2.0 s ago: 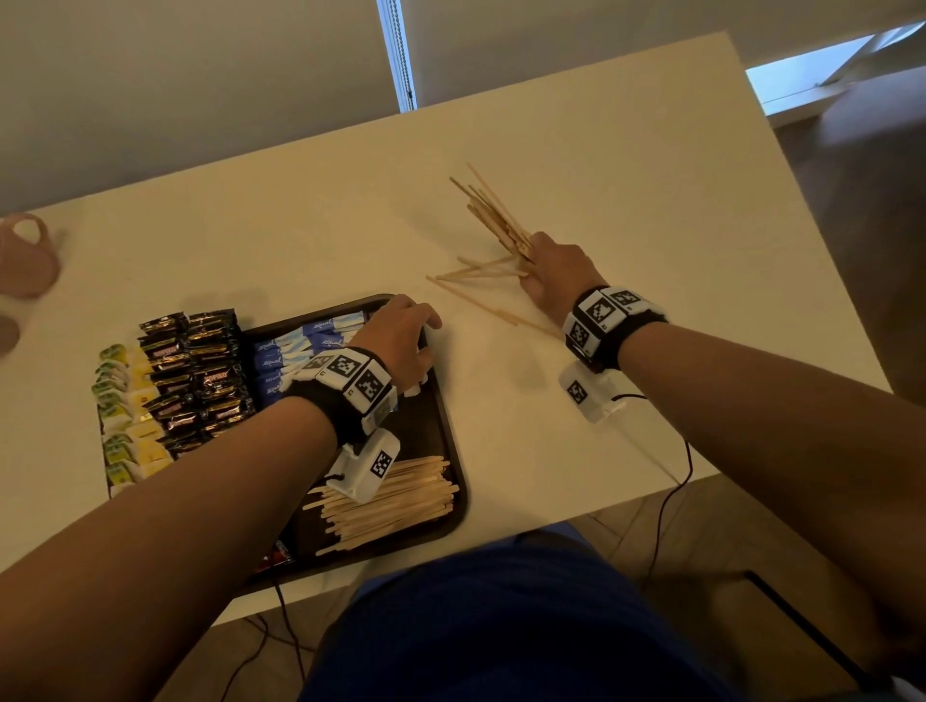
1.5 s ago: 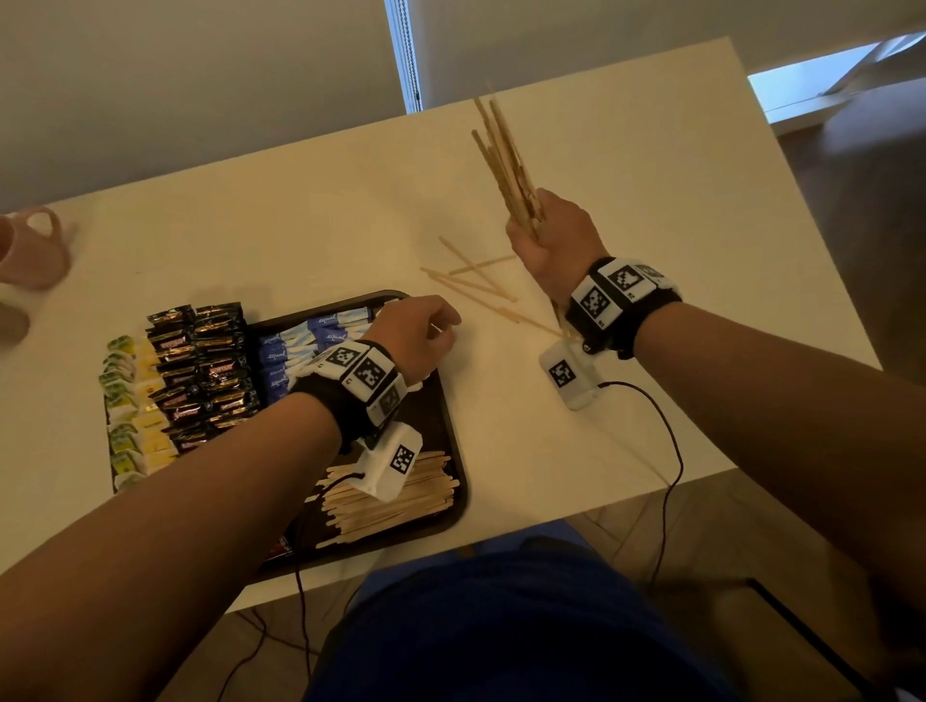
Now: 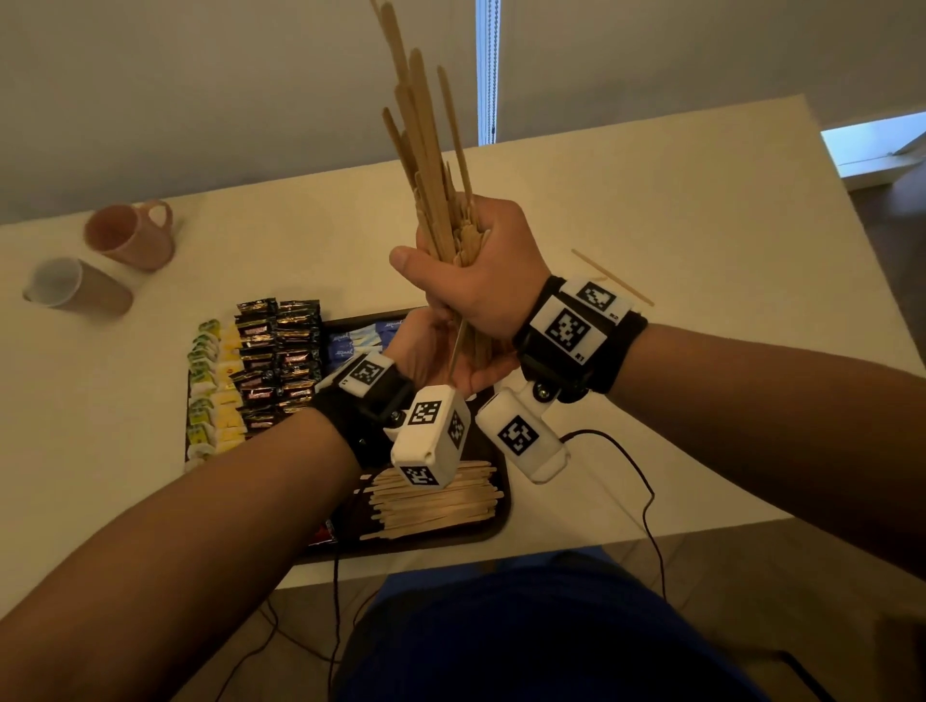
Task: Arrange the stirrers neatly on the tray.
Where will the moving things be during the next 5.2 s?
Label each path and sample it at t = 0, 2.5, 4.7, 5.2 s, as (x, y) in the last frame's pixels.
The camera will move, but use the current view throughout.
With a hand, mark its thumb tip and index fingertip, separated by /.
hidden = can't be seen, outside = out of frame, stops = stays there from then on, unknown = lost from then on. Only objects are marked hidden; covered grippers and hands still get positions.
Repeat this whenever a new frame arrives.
bundle of wooden stirrers: (441, 210) (355, 210) (343, 245) (370, 233)
right hand: (394, 250)/(426, 253) (294, 238)/(319, 255) (296, 274)/(304, 261) (294, 254)/(341, 270)

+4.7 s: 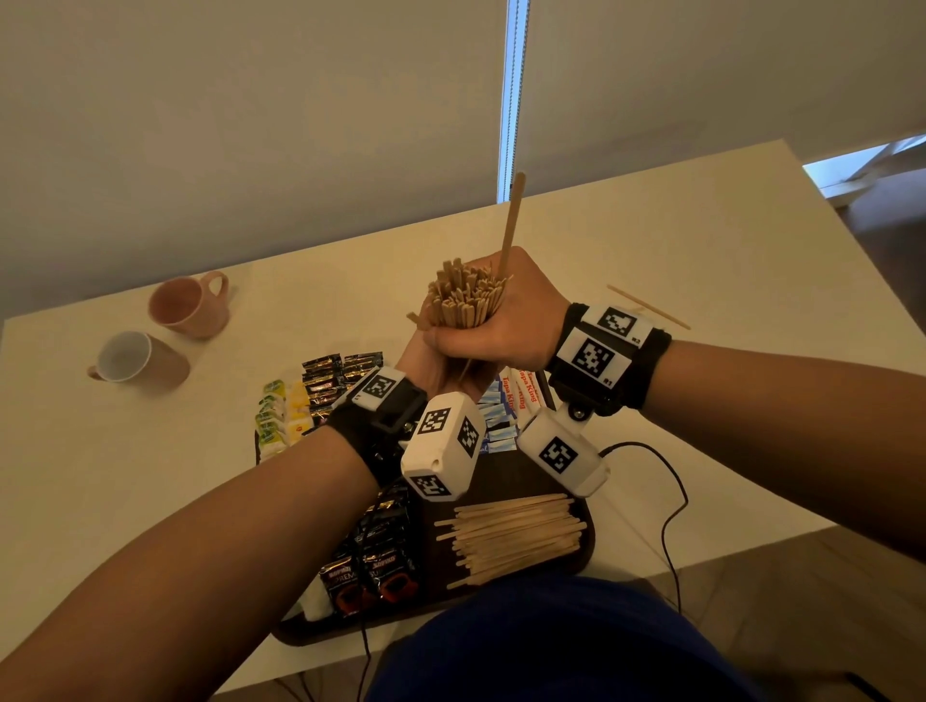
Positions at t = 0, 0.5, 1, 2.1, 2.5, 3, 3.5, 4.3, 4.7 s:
bundle of wooden stirrers: (466, 297) (484, 284) (483, 313) (465, 340) (452, 409) (470, 478) (480, 491) (496, 478) (496, 478)
right hand: (424, 326)/(429, 314) (422, 308)/(451, 319) (448, 330)/(467, 358) (432, 365)/(455, 390) (442, 434)/(454, 434) (477, 493)/(490, 467) (486, 515)/(478, 461) (529, 505)/(512, 463) (549, 491)/(525, 459)

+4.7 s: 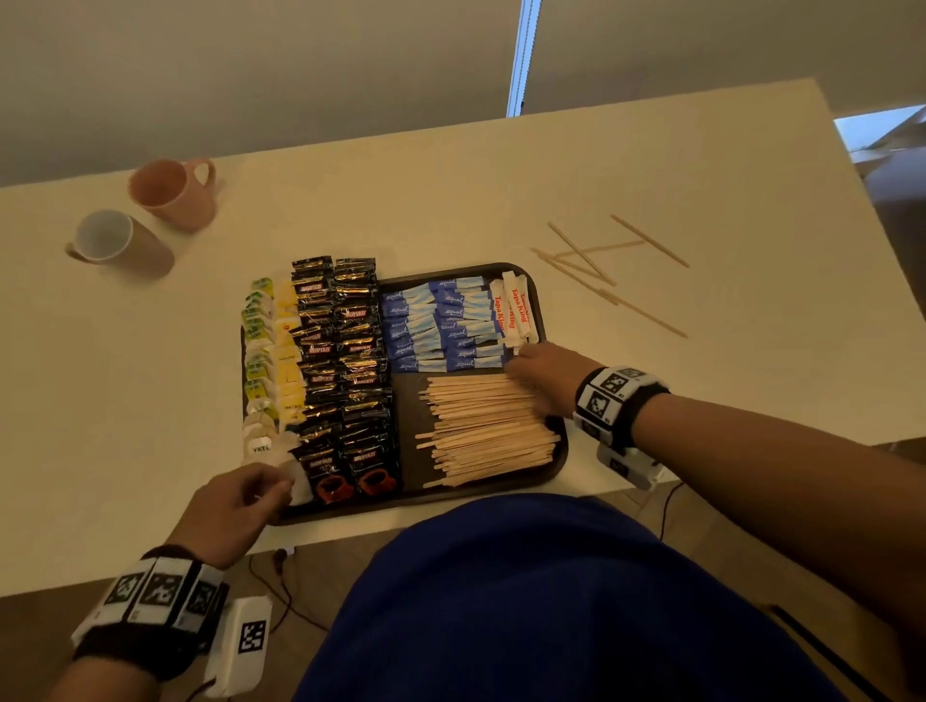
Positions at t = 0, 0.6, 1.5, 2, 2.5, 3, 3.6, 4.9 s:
left hand: (286, 483)/(292, 490) (281, 600)/(279, 617) (266, 569)/(272, 583) (263, 580)/(268, 589) unknown
right hand: (527, 406)/(506, 375) (532, 420)/(529, 404) (429, 469)/(411, 455) (425, 466)/(423, 453) unknown

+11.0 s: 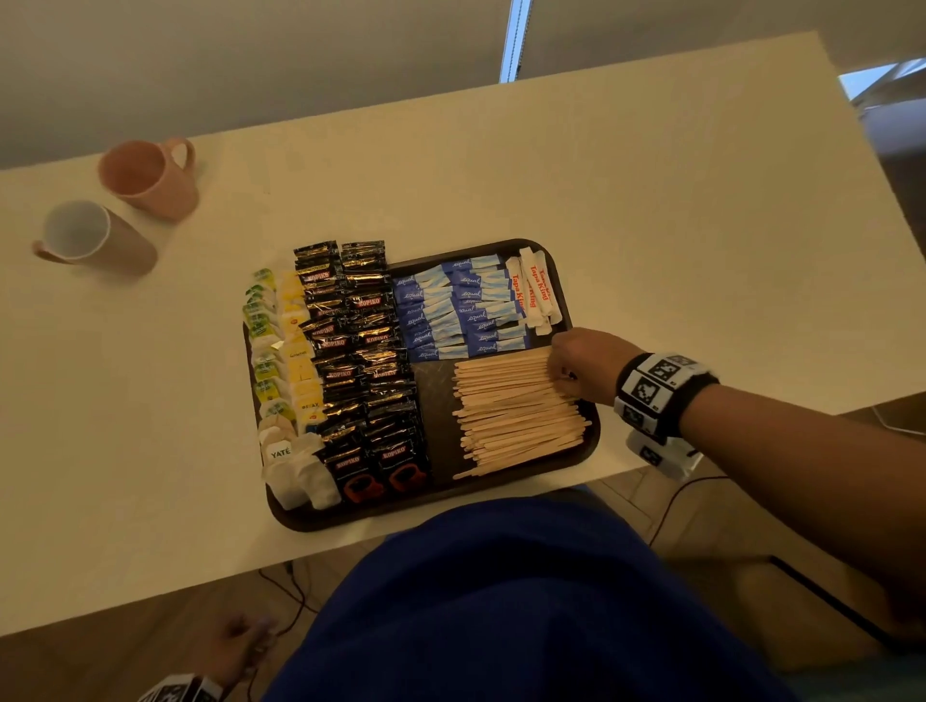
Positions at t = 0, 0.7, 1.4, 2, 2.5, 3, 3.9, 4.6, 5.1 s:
dark tray of sachets and stirrers: (414, 376) (414, 376) (414, 376) (417, 365) (398, 279) (399, 257) (389, 225) (379, 233) (379, 233)
left hand: (250, 621)/(266, 628) (271, 616)/(272, 621) (248, 564)/(262, 568) (268, 412)/(279, 438) (259, 345)/(256, 342) (316, 339)/(271, 308) (317, 352)/(226, 285) (7, 284)/outside (53, 263)/(56, 266)
right hand: (551, 379)/(550, 378) (476, 458)/(449, 454) (470, 362)/(453, 363) (555, 345)/(566, 345) (534, 285)/(537, 274) (508, 281)/(531, 222) (503, 318)/(531, 209) (192, 145)/(209, 159) (178, 144)/(186, 143)

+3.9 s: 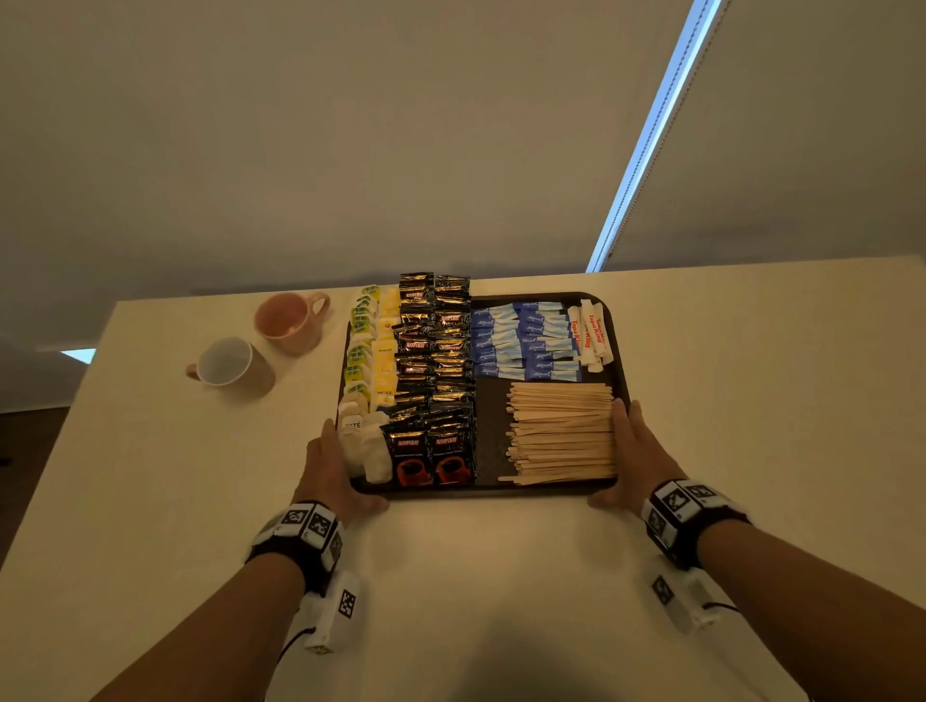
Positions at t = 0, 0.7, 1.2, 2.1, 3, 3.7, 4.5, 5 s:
pink mug: (289, 321) (289, 321) (291, 320) (312, 307) stops
mug with white interior: (233, 368) (233, 368) (238, 370) (267, 358) (307, 361) stops
left hand: (391, 503)/(327, 422) (160, 399)/(145, 376) (198, 384)/(199, 385) (273, 387)/(273, 394) (316, 392)/(316, 393) (318, 393)/(318, 392) (326, 451)/(326, 443) unknown
right hand: (582, 501)/(620, 394) (337, 316)/(346, 325) (322, 301)/(327, 299) (325, 323)/(336, 321) (326, 325)/(342, 328) (326, 323)/(340, 327) (580, 362)/(585, 365) (614, 398)/(621, 414)

